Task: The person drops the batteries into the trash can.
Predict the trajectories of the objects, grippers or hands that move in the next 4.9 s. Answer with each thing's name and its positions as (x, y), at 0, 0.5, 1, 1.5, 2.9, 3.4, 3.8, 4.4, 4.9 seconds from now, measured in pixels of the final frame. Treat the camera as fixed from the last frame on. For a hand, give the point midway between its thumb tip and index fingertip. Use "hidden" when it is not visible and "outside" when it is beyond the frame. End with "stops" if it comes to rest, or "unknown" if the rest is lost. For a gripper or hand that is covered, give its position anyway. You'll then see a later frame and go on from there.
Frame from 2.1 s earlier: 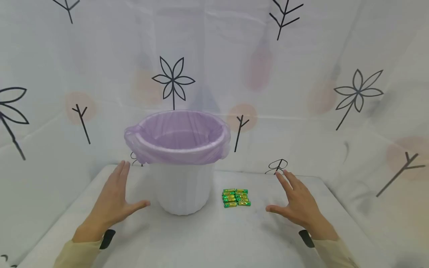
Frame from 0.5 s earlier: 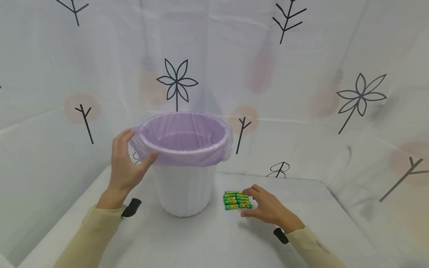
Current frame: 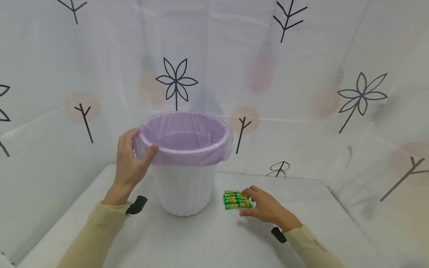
green and gold battery: (245, 205) (245, 205) (245, 205) (245, 205) (244, 207) (250, 184) (249, 167) (236, 139) (212, 131)
right hand: (247, 206) (247, 208) (248, 210) (247, 210) (250, 210) (256, 189) (256, 171) (243, 143) (218, 135)

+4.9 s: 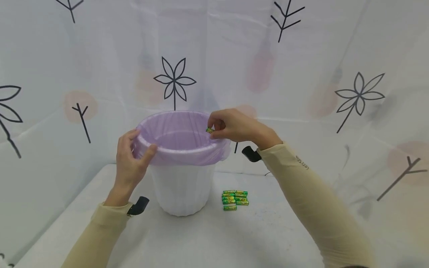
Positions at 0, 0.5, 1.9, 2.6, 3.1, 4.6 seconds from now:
green and gold battery: (210, 130) (194, 130) hidden hidden hidden hidden
right hand: (217, 134) (201, 134) (209, 128) (246, 149) (248, 178) (246, 207)

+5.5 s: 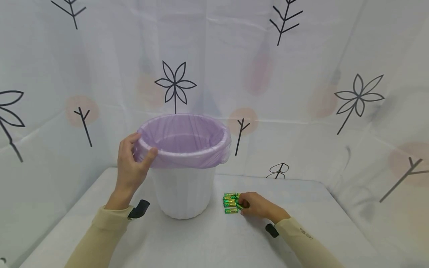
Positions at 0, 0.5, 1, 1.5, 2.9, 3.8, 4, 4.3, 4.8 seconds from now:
green and gold battery: (241, 207) (241, 207) (242, 199) (246, 176) (202, 132) (187, 138) (187, 138) hidden hidden
right hand: (246, 211) (247, 210) (249, 201) (253, 180) (211, 134) (195, 140) (195, 140) (193, 140) (196, 136)

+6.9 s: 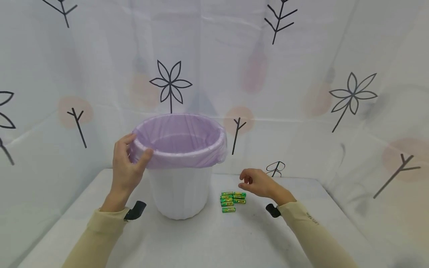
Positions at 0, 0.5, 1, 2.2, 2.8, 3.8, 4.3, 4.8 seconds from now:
green and gold battery: (240, 201) (240, 201) (240, 201) (238, 204) (238, 198) (237, 169) (233, 151) (219, 138)
right hand: (246, 185) (244, 195) (242, 203) (243, 206) (245, 201) (245, 173) (240, 155) (227, 140)

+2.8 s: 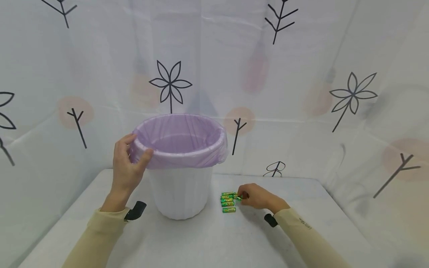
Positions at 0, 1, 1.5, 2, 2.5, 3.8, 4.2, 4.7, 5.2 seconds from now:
green and gold battery: (239, 198) (238, 169) (234, 152) (220, 139) (197, 135) (185, 140) hidden hidden hidden
right hand: (245, 201) (245, 173) (241, 155) (227, 141) (205, 137) (192, 143) (190, 140) (198, 131) (225, 134)

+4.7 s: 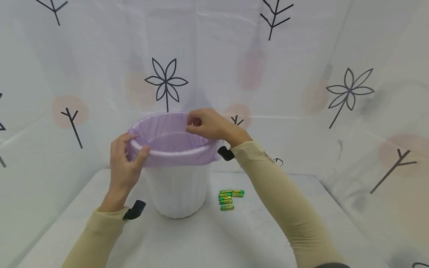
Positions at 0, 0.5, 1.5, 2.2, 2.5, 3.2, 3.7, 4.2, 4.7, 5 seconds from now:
right hand: (194, 129) (222, 132) (243, 175) (243, 193) (243, 196) (240, 199) (242, 200) (244, 203) (243, 202) (245, 198)

